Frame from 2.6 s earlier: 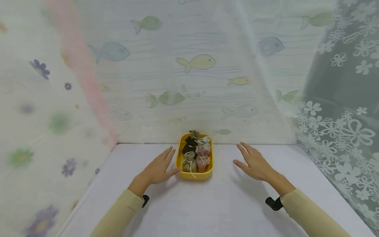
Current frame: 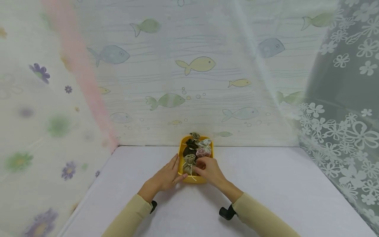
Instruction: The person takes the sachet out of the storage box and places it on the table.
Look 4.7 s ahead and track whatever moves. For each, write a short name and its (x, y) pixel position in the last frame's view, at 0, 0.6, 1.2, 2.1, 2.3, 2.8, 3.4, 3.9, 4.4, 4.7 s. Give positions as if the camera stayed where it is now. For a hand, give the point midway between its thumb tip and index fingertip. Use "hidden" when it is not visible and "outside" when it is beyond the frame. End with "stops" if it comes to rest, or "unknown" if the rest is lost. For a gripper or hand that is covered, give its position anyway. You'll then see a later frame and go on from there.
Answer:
olive-beige drawstring sachet: (189, 166) (189, 165) (189, 165) (193, 158) (196, 156) (209, 155) (225, 150) (232, 145) (236, 144) (238, 144)
right hand: (191, 167) (189, 167) (191, 164) (194, 155) (197, 153) (212, 149) (227, 145) (235, 140) (239, 138) (241, 139)

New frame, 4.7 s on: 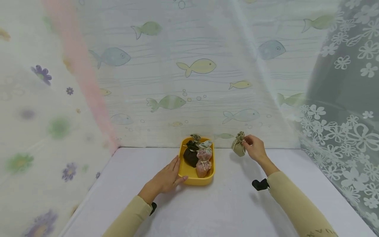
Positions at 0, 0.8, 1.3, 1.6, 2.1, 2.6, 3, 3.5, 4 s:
olive-beige drawstring sachet: (239, 145) (242, 153) (242, 154) (245, 153) stops
right hand: (242, 141) (244, 148) (244, 149) (246, 149) (245, 150) (240, 152) (230, 156) (219, 161) (209, 161)

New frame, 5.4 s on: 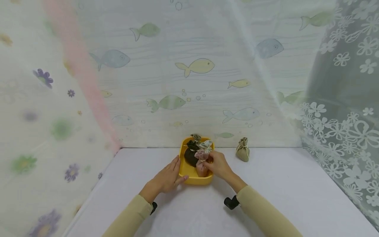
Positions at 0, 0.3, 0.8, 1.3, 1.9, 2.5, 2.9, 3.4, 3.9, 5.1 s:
pink drawstring sachet: (202, 164) (202, 163) (202, 162) (206, 158) (220, 154) (228, 150) (229, 151) (229, 154) (227, 156) (230, 153)
right hand: (202, 162) (203, 162) (201, 157) (208, 154) (219, 147) (228, 144) (231, 146) stops

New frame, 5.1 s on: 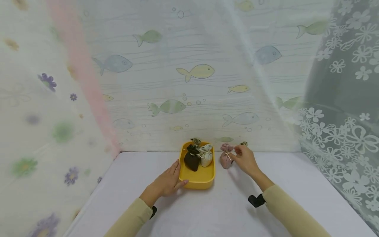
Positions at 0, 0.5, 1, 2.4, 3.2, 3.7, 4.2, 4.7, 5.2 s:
white drawstring sachet: (206, 157) (206, 157) (206, 157) (204, 156) (203, 154) (205, 151) (210, 152) (221, 157) (235, 159)
right hand: (230, 152) (222, 153) (210, 154) (204, 153) (203, 150) (206, 147) (212, 149) (222, 154) (237, 157)

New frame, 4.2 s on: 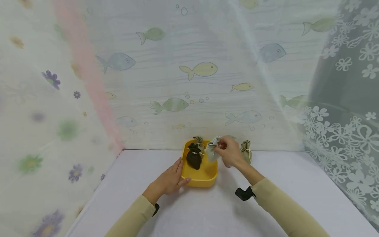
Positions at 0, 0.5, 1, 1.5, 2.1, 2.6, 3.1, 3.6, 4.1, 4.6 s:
white drawstring sachet: (213, 150) (223, 155) (237, 158) (246, 164) (246, 164) stops
right hand: (214, 148) (224, 153) (239, 155) (249, 161) (248, 161) (246, 161) (245, 160) (210, 155) (197, 150) (195, 152)

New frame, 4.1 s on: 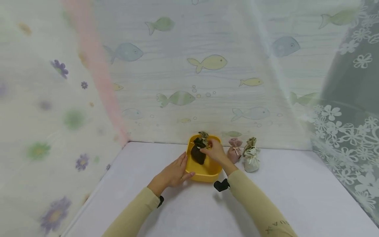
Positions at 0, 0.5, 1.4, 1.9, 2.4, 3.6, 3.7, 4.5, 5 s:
dark brown drawstring sachet: (198, 153) (198, 153) (201, 148) (212, 148) (229, 156) (236, 167) (239, 160) stops
right hand: (202, 145) (199, 147) (203, 143) (214, 143) (232, 150) (241, 156) (240, 152) (209, 138) (204, 137)

